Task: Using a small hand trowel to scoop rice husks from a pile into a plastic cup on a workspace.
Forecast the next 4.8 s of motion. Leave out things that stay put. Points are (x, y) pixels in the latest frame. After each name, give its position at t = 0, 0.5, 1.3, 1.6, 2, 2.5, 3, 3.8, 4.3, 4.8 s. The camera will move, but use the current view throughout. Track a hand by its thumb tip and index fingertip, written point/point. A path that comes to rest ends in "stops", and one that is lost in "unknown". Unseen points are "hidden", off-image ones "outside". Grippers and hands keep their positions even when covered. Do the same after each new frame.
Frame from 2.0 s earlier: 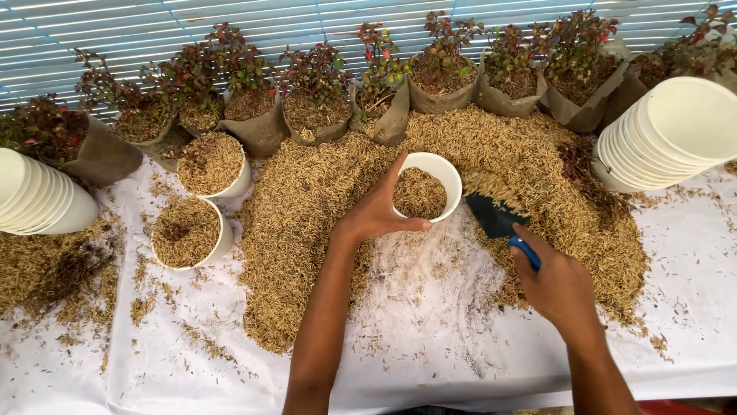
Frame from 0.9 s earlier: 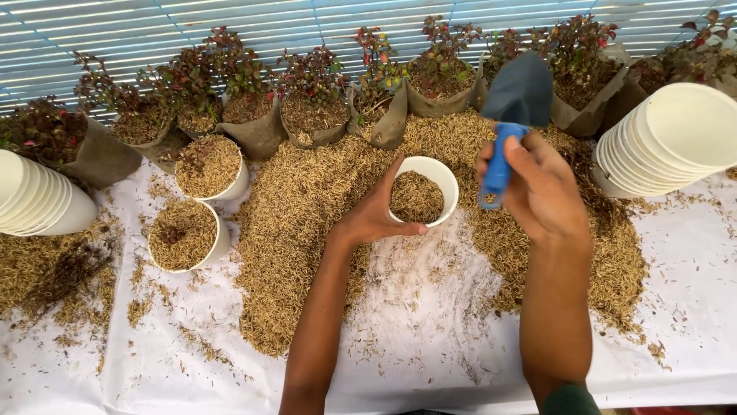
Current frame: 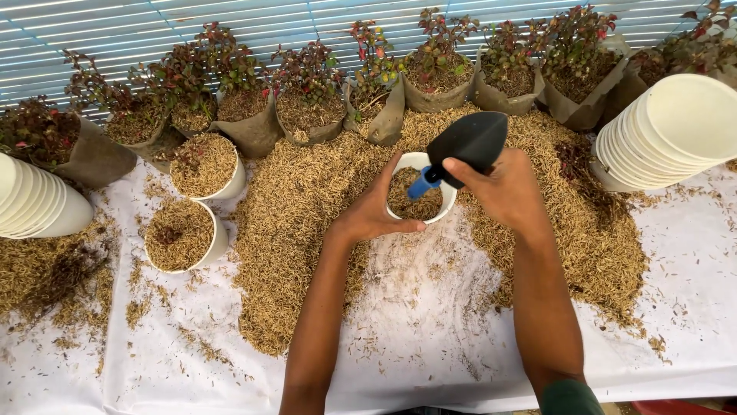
black hand trowel with blue handle: (457, 151) (462, 146) (452, 157) (454, 159) (434, 171) (432, 170) (442, 163) (450, 170) (439, 175) (445, 176)
left hand: (428, 235)/(399, 152) (427, 235)/(399, 154) (423, 240)/(401, 159) (420, 249)/(402, 163) stops
right hand: (459, 175)/(456, 166) (468, 151)/(461, 151) (471, 165)/(456, 157) (469, 166)/(458, 163) (447, 178)/(434, 174) (441, 177)/(429, 172) (460, 178)/(447, 172) (468, 188)/(452, 177) (459, 189)/(442, 180) (461, 184)/(443, 179)

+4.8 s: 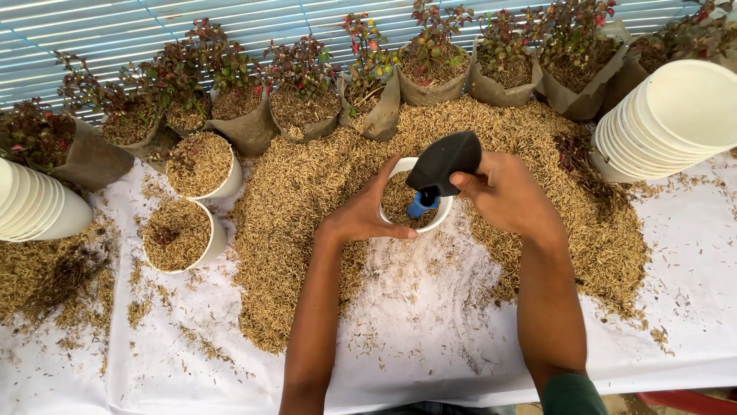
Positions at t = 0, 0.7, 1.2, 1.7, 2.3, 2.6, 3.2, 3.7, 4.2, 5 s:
black hand trowel with blue handle: (441, 171) (428, 162) (446, 151) (437, 177) (431, 170) (444, 156) (426, 168) (428, 163) (418, 172) (422, 169)
right hand: (457, 179)/(439, 174) (444, 177)/(427, 168) (467, 169)/(453, 167) (455, 185)/(442, 187) (451, 182)/(435, 181) (465, 168)/(451, 169) (440, 179)/(421, 176) (444, 172)/(430, 175) (436, 181)/(421, 186) (445, 180)/(426, 181)

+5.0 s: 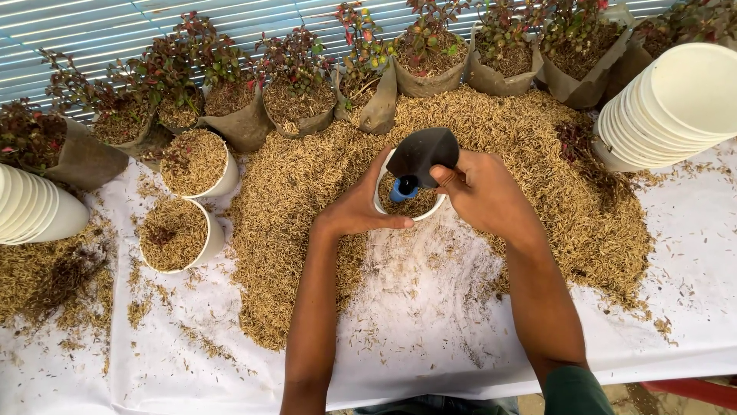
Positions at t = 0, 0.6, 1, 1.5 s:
black hand trowel with blue handle: (420, 163) (452, 139) (446, 143) (441, 140)
right hand: (444, 173)/(425, 174) (471, 150)/(453, 149) (464, 157)/(444, 153) (467, 159)/(449, 158)

